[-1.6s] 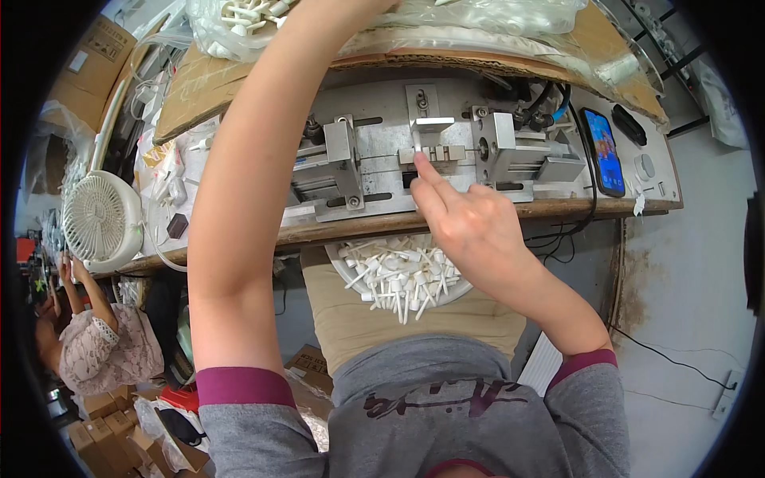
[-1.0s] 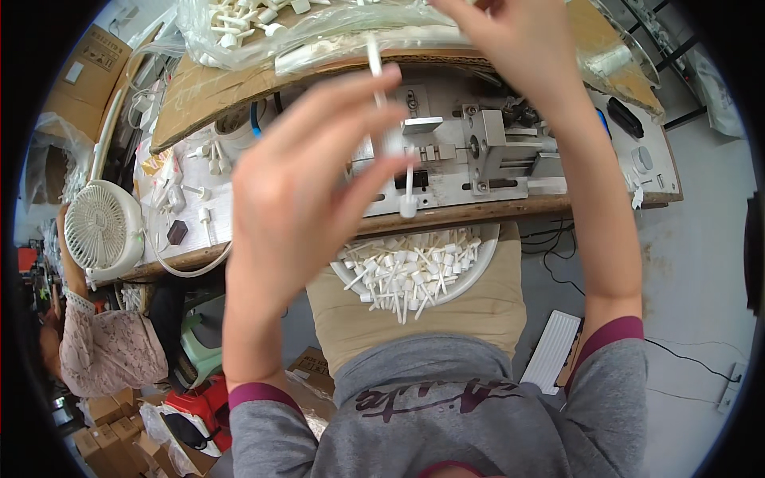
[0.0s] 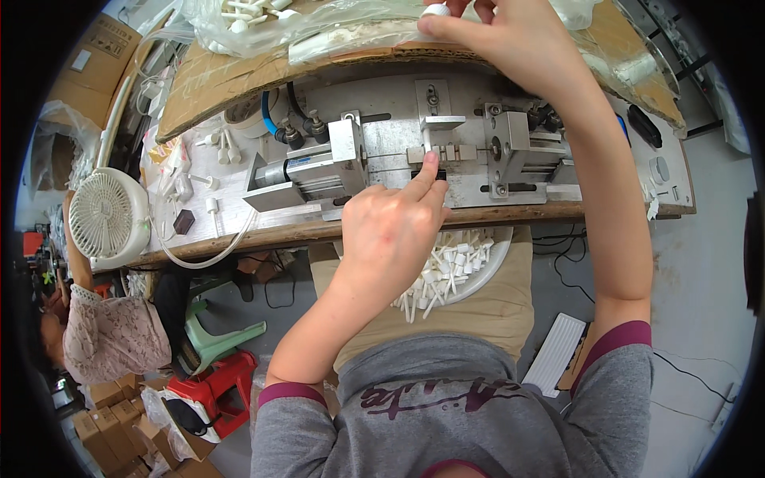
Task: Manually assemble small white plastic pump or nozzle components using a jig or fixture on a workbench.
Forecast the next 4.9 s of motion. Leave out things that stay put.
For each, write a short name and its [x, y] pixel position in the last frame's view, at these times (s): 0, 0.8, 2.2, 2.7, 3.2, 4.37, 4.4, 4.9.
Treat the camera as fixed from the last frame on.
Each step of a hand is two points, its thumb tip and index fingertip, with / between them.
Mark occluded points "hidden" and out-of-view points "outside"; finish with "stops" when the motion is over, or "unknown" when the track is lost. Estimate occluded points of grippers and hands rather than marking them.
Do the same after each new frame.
white plastic nozzle: [435, 17] [428, 157] hidden hidden hidden hidden hidden hidden
white plastic nozzle: hidden hidden [426, 151] [412, 257] hidden hidden hidden hidden
white plastic nozzle: hidden hidden hidden outside [430, 185] [431, 156] stops
white plastic nozzle: hidden hidden hidden outside [526, 172] [558, 159] [558, 159] [504, 169]
left hand: [439, 214]/[437, 188] [304, 22]/[293, 15] [431, 212]/[433, 187] [433, 134]/[397, 47] [433, 226]/[434, 196] [438, 214]/[442, 184] [437, 213]/[442, 184] [461, 222]/[467, 173]
right hand: [435, 23]/[445, 13] [444, 210]/[443, 196] outside outside [522, 126]/[500, 113] [550, 153]/[511, 145] [551, 154]/[512, 147] [491, 168]/[470, 169]

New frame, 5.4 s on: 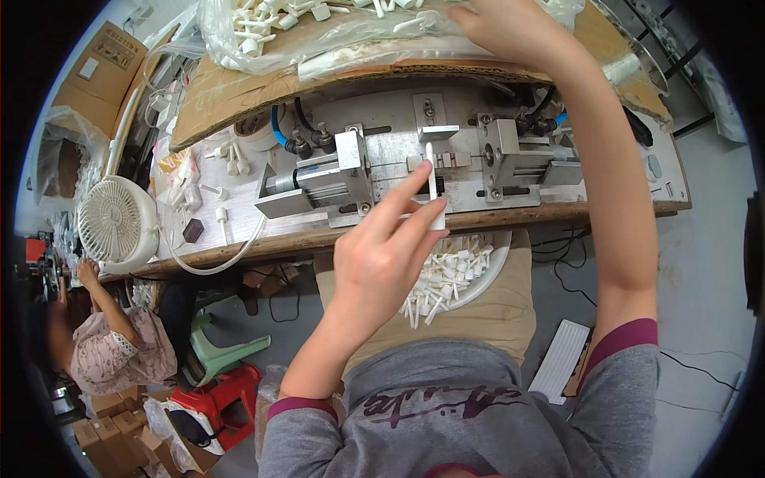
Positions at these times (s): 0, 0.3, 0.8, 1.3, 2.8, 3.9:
white plastic nozzle: [434, 188] [430, 163] [430, 180] hidden hidden hidden
white plastic nozzle: hidden hidden [491, 114] [429, 163] hidden hidden
left hand: [437, 230]/[437, 203] [435, 218]/[437, 193] [435, 158]/[427, 116] [399, 0]/outside [436, 217]/[435, 192] [442, 241]/[439, 209]
right hand: outside [436, 21]/[427, 6] [490, 157]/[491, 115] [450, 220]/[447, 205] outside [501, 163]/[479, 161]

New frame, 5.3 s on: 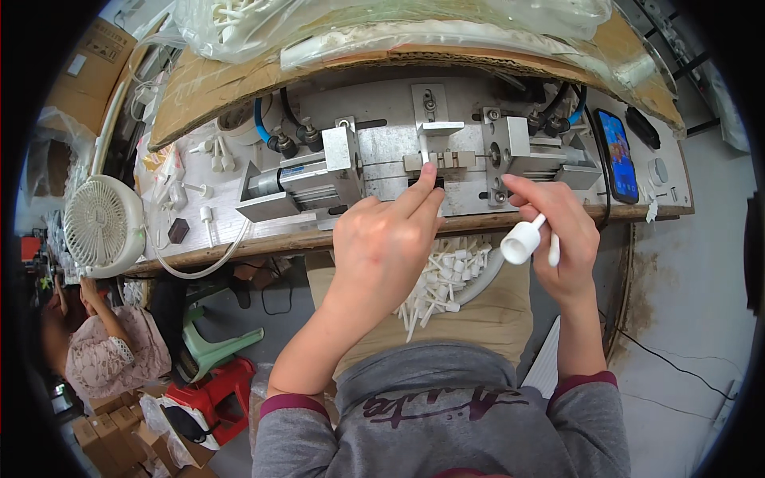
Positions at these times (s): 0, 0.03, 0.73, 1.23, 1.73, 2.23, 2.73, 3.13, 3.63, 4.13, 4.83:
white plastic nozzle: [427, 160] [426, 160] [446, 240] hidden hidden hidden hidden hidden hidden hidden hidden
white plastic nozzle: [524, 238] [520, 239] [418, 196] [425, 158] hidden hidden hidden hidden hidden hidden hidden
white plastic nozzle: [553, 249] [551, 250] [574, 215] [539, 203] [428, 177] [428, 151] hidden hidden hidden hidden hidden
white plastic nozzle: hidden hidden hidden hidden hidden hidden [484, 3] [446, 117] [450, 175] [502, 232] [545, 250]
left hand: [432, 220]/[434, 194] [431, 221]/[434, 194] [430, 242]/[429, 205] [434, 220]/[434, 192] [430, 226]/[432, 192] [429, 221]/[426, 200] [467, 239]/[455, 229] [463, 248]/[464, 229] [403, 279]/[407, 253] [432, 284]/[430, 242] [434, 266]/[424, 238]
right hand: [522, 206]/[510, 173] [521, 209]/[509, 174] [536, 194]/[523, 179] [536, 194]/[508, 189] outside outside [502, 33]/[492, 5] [448, 152]/[463, 118] [461, 202]/[457, 180] [489, 263]/[503, 243] [521, 276]/[541, 261]

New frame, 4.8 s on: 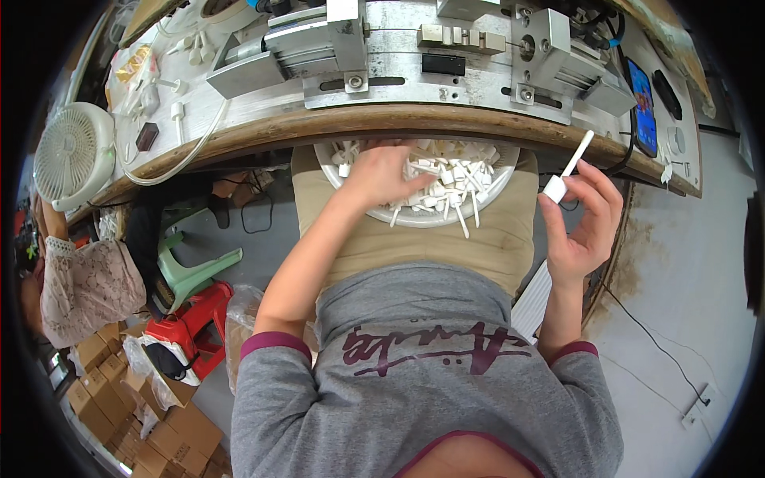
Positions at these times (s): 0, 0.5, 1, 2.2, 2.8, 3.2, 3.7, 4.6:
white plastic nozzle: [568, 170] [492, 125] [445, 35] hidden hidden hidden hidden hidden
white plastic nozzle: hidden hidden hidden hidden outside outside hidden [443, 39]
left hand: [431, 177]/[421, 148] [448, 196]/[457, 177] [413, 100]/[427, 65] outside unknown
right hand: [537, 194]/[563, 179] [480, 163]/[490, 140] [467, 107]/[463, 90] unknown

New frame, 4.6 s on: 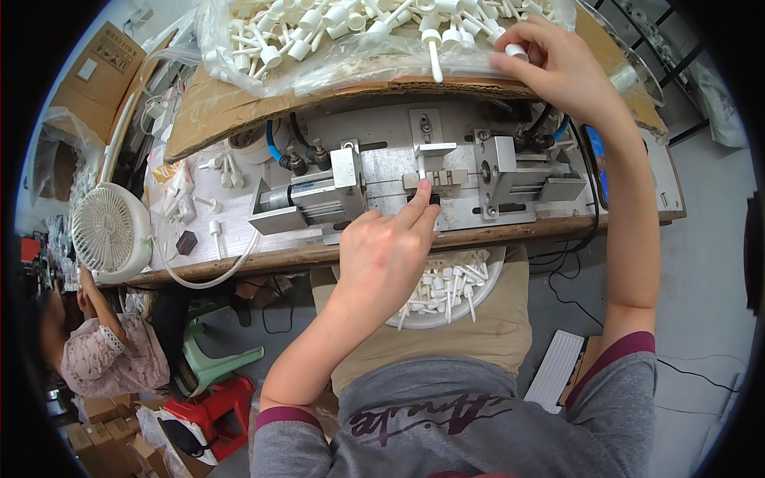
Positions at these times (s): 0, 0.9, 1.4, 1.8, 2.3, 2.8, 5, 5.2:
white plastic nozzle: [515, 53] [421, 174] [427, 213] hidden hidden hidden hidden hidden
white plastic nozzle: [433, 51] [446, 54] [391, 172] [423, 180] hidden hidden hidden hidden
white plastic nozzle: hidden hidden hidden [446, 40] [529, 32] [443, 199] hidden hidden
white plastic nozzle: hidden hidden hidden hidden hidden [462, 182] [422, 189] [421, 179]
left hand: [427, 235]/[431, 212] [428, 51]/[440, 34] [414, 202]/[399, 178] [428, 239]/[429, 215] [447, 240]/[442, 198] [462, 246]/[453, 202] [392, 11]/outside [398, 18]/outside
right hand: [497, 58]/[514, 52] [444, 236]/[442, 224] [482, 23]/[504, 15] [431, 44]/[445, 22] [510, 42]/[501, 14] [462, 224]/[447, 174] [444, 244]/[438, 225] [441, 237]/[437, 223]

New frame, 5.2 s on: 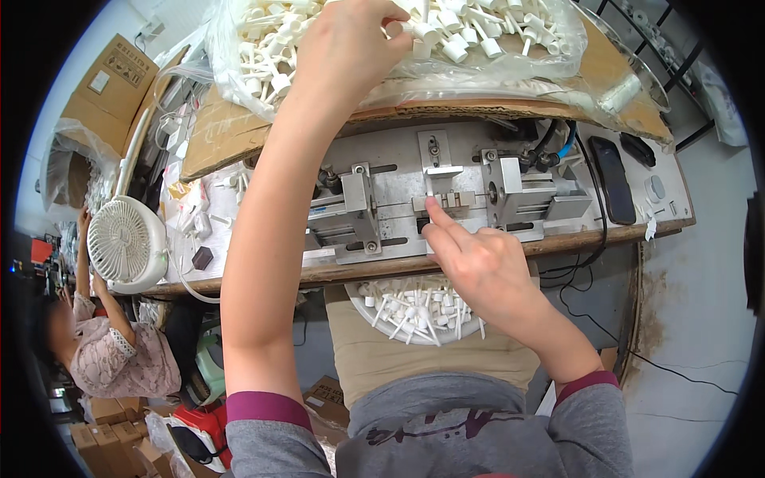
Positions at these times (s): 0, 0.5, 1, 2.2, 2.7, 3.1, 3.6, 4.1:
white plastic nozzle: [430, 201] [434, 243] hidden hidden hidden hidden hidden hidden
white plastic nozzle: [404, 29] [435, 161] [435, 196] hidden hidden hidden hidden hidden
white plastic nozzle: hidden hidden [431, 66] [439, 234] hidden hidden hidden hidden
white plastic nozzle: hidden hidden hidden [424, 185] [432, 200] [435, 226] hidden hidden
white plastic nozzle: hidden hidden hidden hidden [454, 64] [454, 201] [431, 194] hidden
white plastic nozzle: hidden hidden hidden hidden hidden hidden [405, 33] [431, 211]
left hand: [404, 40]/[386, 14] [425, 207]/[437, 163] [435, 255]/[439, 231] [423, 232]/[426, 197] [432, 256]/[437, 233] [400, 76]/[399, 53] [423, 51]/[415, 51] [437, 266]/[438, 237]
right hand: [451, 256]/[446, 243] [460, 70]/[460, 46] [442, 79]/[437, 61] [474, 92]/[470, 65] [449, 76]/[451, 59] [463, 243]/[465, 219] [448, 255]/[445, 236] [439, 56]/[453, 34]

